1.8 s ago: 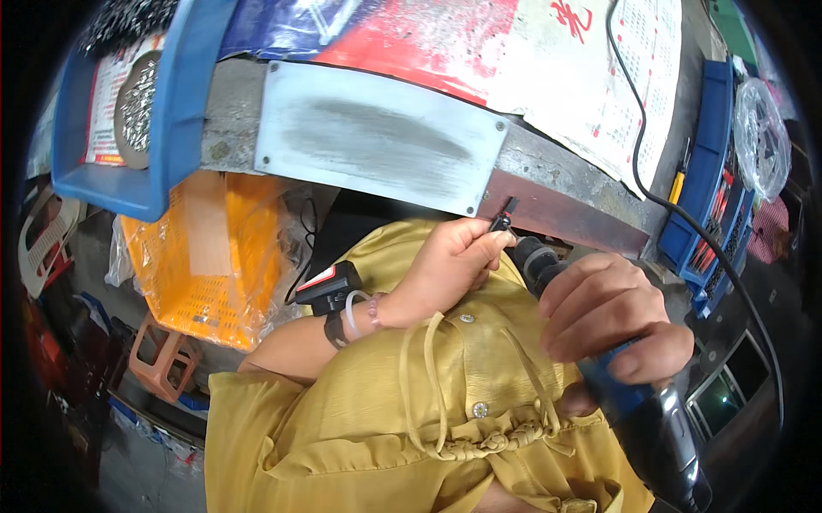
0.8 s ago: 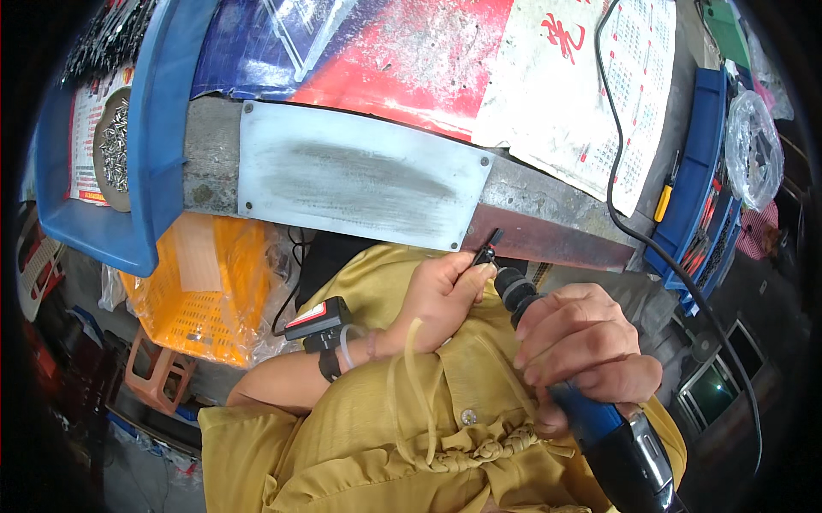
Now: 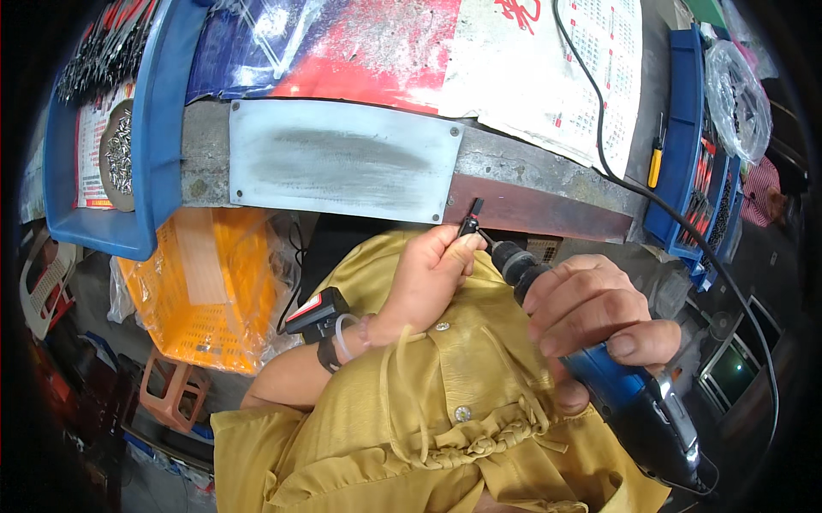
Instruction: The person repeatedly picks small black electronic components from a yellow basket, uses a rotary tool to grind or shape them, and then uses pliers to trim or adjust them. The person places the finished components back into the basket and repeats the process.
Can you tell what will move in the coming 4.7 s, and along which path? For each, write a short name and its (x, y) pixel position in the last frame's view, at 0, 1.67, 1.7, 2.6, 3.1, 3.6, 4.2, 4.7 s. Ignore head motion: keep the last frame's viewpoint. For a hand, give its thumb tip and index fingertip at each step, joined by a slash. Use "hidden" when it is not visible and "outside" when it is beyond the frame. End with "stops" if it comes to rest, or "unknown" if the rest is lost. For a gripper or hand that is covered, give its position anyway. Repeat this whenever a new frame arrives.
blue and black electric screwdriver: (600, 369) (562, 133) (550, 129) (560, 138) stops
yellow-handled screwdriver: (656, 155) (656, 155) (656, 155) (659, 177) (514, 276) (520, 281) (488, 254) (499, 261)
black and red drawing compass: (465, 233) (434, 253) (432, 254) (445, 238) (418, 227) (413, 221) (401, 205) (402, 205)
left hand: (476, 238)/(484, 248) (445, 251)/(465, 236) (441, 253)/(461, 234) (461, 238)/(471, 229) (440, 229)/(452, 212) (422, 224)/(421, 190) (409, 209)/(407, 184) (411, 208)/(409, 184)
right hand: (546, 407)/(628, 347) (522, 150)/(571, 113) (514, 147)/(559, 114) (637, 181)/(640, 157) (509, 293)/(506, 268) (500, 284)/(501, 246) (465, 267)/(458, 232) (465, 261)/(462, 218)

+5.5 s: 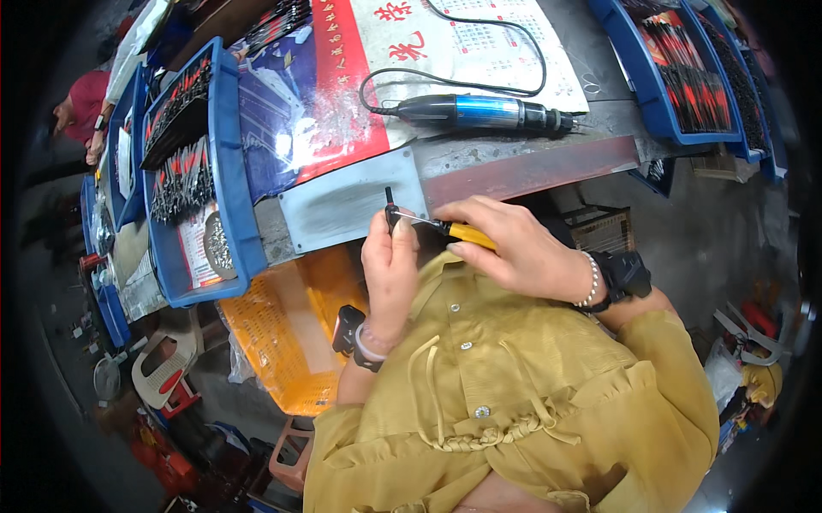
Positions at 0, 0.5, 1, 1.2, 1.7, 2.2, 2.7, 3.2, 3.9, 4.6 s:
yellow-handled screwdriver: (451, 228) (449, 238) (454, 225) (461, 225) (466, 225) (577, 115) (607, 69) stops
black and red drawing compass: (393, 224) (385, 230) (392, 224) (396, 224) (403, 224) (401, 240) (445, 240) (439, 255) (436, 261) (436, 265)
left hand: (407, 217)/(410, 215) (397, 225)/(406, 228) (397, 219)/(397, 218) (406, 221)/(407, 221) (412, 226)/(407, 213) (402, 226)/(416, 203) (444, 231)/(452, 217) (437, 257)/(444, 246) (433, 263)/(439, 255) (434, 269)/(439, 261)
right hand: (464, 242)/(446, 215) (469, 248)/(448, 225) (455, 217)/(440, 218) (467, 243)/(441, 223) (456, 234)/(440, 219) (578, 123)/(568, 99) (469, 253)/(468, 249) (438, 279)/(457, 288) (434, 286)/(454, 297) (437, 291)/(457, 301)

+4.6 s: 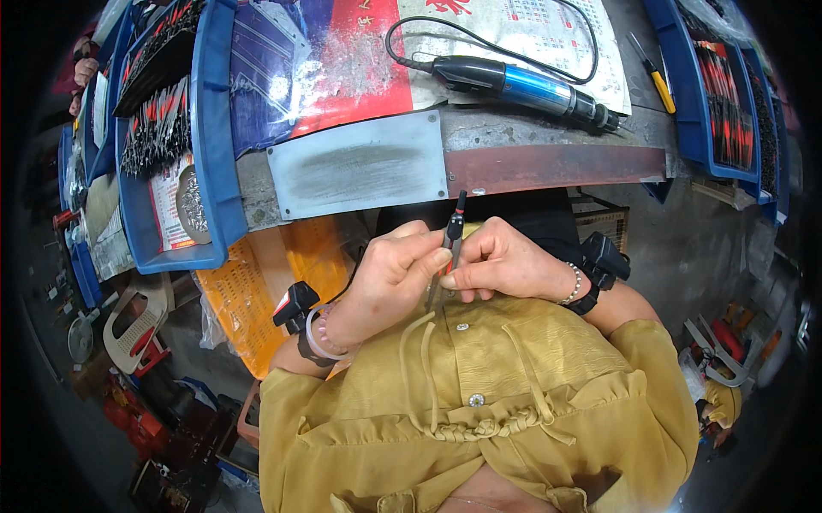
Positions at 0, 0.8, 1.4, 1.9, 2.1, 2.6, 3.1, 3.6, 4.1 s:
black and red drawing compass: (448, 250) (423, 232) (404, 307) (419, 282) (413, 280) (402, 304) (388, 304) (367, 300) (336, 283)
left hand: (446, 255)/(452, 247) (416, 237)/(421, 237) (401, 293)/(434, 282) (412, 278)/(416, 264) (406, 277)/(414, 268) (405, 279)/(421, 270) (373, 287)/(403, 260) (342, 285)/(364, 260) (329, 275)/(327, 266)
right hand: (447, 281)/(466, 292) (469, 208)/(453, 212) (422, 253)/(403, 256) (425, 262)/(410, 268) (426, 256)/(411, 261) (412, 239)/(407, 248) (381, 236)/(383, 248) (340, 245)/(342, 246) (366, 310)/(363, 298)

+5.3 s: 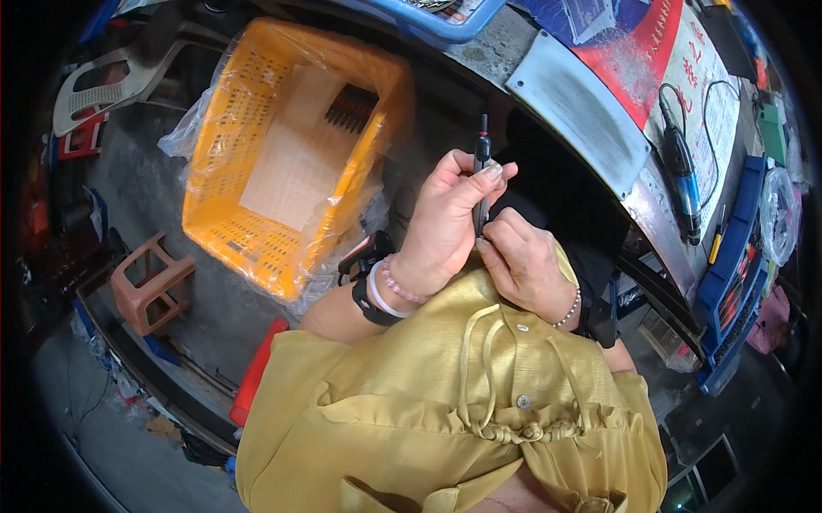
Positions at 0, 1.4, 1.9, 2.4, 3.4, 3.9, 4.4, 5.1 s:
black and red drawing compass: (482, 186) (326, 102) hidden hidden hidden hidden hidden hidden
left hand: (492, 172)/(485, 165) (328, 98)/(325, 99) (340, 101)/(338, 98) (313, 85)/(314, 79) (309, 127)/(311, 125) (340, 97)/(338, 101) (343, 92)/(344, 95) (304, 123)/(312, 116)
right hand: (481, 246)/(492, 244) (618, 157)/(613, 160) (602, 169)/(605, 169) (699, 194)/(639, 145) (661, 182)/(647, 175) (671, 181)/(661, 180) (669, 176)/(660, 174) (626, 173)/(618, 168)

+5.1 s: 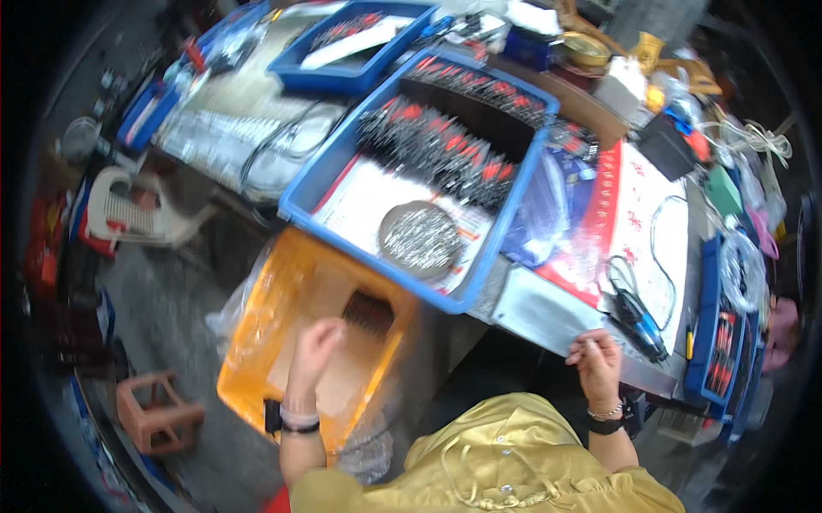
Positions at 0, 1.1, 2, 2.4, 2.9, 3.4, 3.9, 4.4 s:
blue and black electric screwdriver: (643, 326) (643, 326) (643, 326) (643, 326) (643, 326) (639, 321) (664, 394) (627, 388)
black and red drawing compass: hidden hidden hidden (553, 139) (589, 149) (579, 376) (573, 398) (580, 390)
left hand: (339, 334)/(344, 327) (606, 413)/(610, 405) (587, 171)/(586, 165) (559, 159)/(562, 149) (598, 165)/(590, 156) (589, 370)/(590, 363) (584, 377)/(588, 393) (584, 365)/(590, 383)
right hand: (588, 341)/(581, 340) (709, 498)/(702, 506) (621, 372)/(622, 367) (605, 371)/(609, 367) (635, 361)/(639, 354) (630, 337)/(650, 306) (650, 404)/(655, 370) (607, 402)/(614, 371)

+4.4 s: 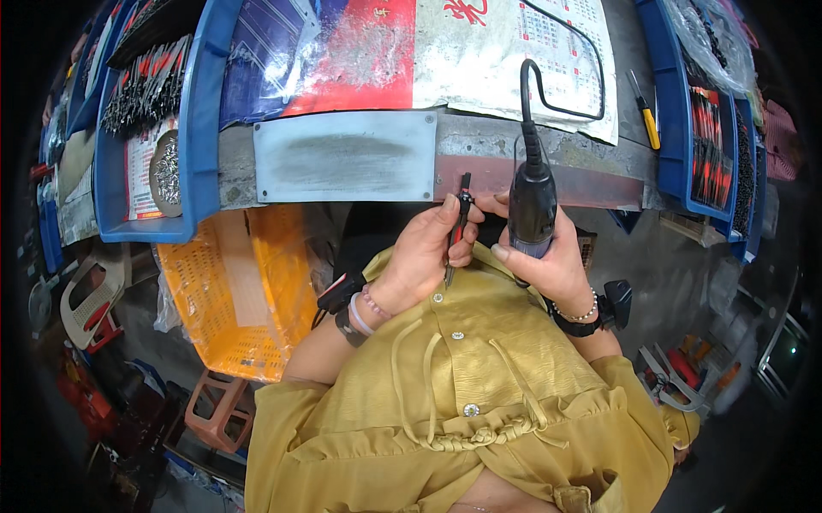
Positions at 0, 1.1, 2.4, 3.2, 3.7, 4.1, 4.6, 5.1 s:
blue and black electric screwdriver: (532, 218) (552, 273) (496, 253) (501, 224) (535, 242) (530, 239) (536, 230) (566, 145)
black and red drawing compass: (457, 231) (468, 215) (477, 219) (475, 219) (469, 217) (470, 217) (471, 222) (466, 214)
left hand: (448, 194)/(475, 216) (476, 219)/(493, 219) (480, 225)/(496, 232) (482, 226)/(494, 232) (477, 221)/(490, 228) (478, 222)/(489, 229) (478, 226)/(492, 231) (473, 217)/(488, 228)
right hand: (495, 250)/(501, 193) (521, 363)/(597, 273) (473, 332)/(516, 238) (484, 306)/(516, 189) (520, 329)/(564, 212) (514, 321)/(551, 221) (507, 298)/(547, 214) (576, 194)/(575, 83)

